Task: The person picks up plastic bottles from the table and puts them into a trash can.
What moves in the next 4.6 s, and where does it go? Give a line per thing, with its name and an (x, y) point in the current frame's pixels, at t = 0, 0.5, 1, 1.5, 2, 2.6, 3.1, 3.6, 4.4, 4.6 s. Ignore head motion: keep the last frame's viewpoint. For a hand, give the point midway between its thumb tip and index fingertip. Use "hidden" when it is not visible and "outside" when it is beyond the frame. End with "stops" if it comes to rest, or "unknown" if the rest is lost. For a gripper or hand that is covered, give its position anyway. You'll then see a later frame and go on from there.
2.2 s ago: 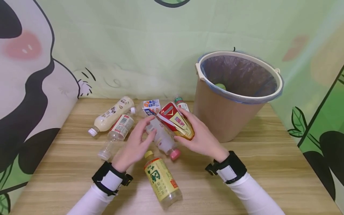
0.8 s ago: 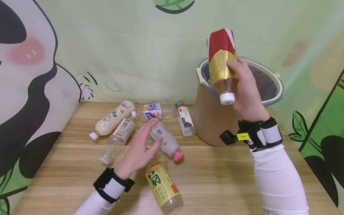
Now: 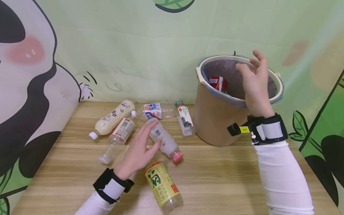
left hand: (159, 129) (158, 129) (156, 130) (148, 132) (144, 132) (144, 133) stops
right hand: (238, 61) (217, 75) (185, 112) (175, 126) (171, 132) (159, 130) (154, 129) (154, 133) stops

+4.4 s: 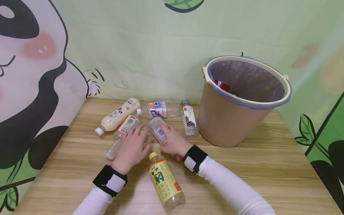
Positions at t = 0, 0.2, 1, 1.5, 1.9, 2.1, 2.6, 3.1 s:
frosted bottle with pink cap: (164, 137) (164, 136) (172, 136) (180, 131) (182, 124) (183, 120) (196, 92) (238, 58)
left hand: (150, 133) (150, 133) (152, 133) (155, 131) (158, 129) (160, 127) (164, 126) (163, 127)
right hand: (158, 132) (158, 132) (167, 128) (174, 121) (177, 113) (178, 109) (191, 82) (234, 49)

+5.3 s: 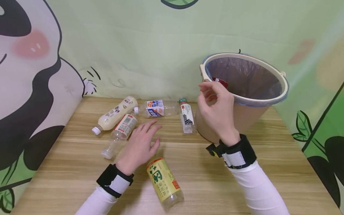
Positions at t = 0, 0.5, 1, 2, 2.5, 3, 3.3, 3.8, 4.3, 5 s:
clear bottle with blue, white and orange label: (157, 108) (157, 108) (157, 108) (160, 108) (164, 112) (166, 111) (167, 110) (166, 108) (164, 103) (167, 111)
clear bottle with red-edged white label: (120, 136) (120, 136) (120, 136) (120, 136) (116, 139) (116, 142) (116, 141) (116, 140) (114, 138) (120, 134)
left hand: (159, 130) (158, 129) (157, 119) (160, 108) (163, 110) (168, 110) (169, 111) (169, 108) (164, 100) (165, 107)
right hand: (196, 91) (182, 113) (179, 119) (180, 123) (179, 124) (180, 124) (181, 124) (182, 124) (183, 123) (182, 118)

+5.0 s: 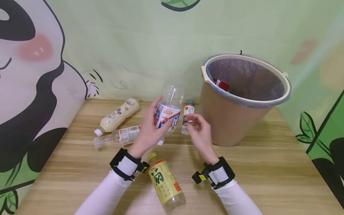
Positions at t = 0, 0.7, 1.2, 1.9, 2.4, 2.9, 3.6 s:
clear bottle with blue, white and orange label: (168, 113) (170, 121) (177, 123) (180, 128) (183, 128) (189, 117) (218, 60)
left hand: (166, 108) (166, 115) (170, 118) (168, 121) (167, 124) stops
right hand: (183, 119) (183, 114) (184, 114) (179, 119) (181, 119) (184, 109) (214, 55)

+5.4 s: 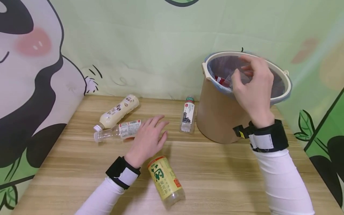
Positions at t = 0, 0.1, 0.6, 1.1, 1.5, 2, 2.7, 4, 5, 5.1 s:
clear bottle with green neck band and white label: (188, 115) (188, 115) (188, 115) (188, 115) (188, 115) (188, 112) (186, 116) (183, 131) stops
right hand: (231, 67) (227, 71) (197, 99) (185, 114) (181, 115) (178, 117) (178, 125) (181, 143) (177, 116) (176, 116)

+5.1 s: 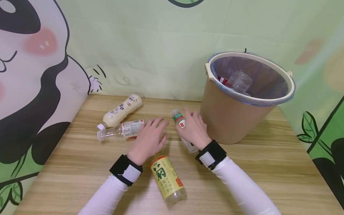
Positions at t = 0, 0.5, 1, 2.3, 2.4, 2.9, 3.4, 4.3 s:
clear bottle with green neck band and white label: (184, 130) (183, 130) (183, 130) (183, 130) (183, 129) (186, 125) (187, 119) (189, 102)
left hand: (166, 126) (166, 127) (166, 128) (164, 128) (164, 128) (166, 127) (167, 124) (170, 120)
right hand: (179, 116) (178, 120) (178, 125) (179, 126) (179, 126) (181, 120) (182, 114) (184, 96)

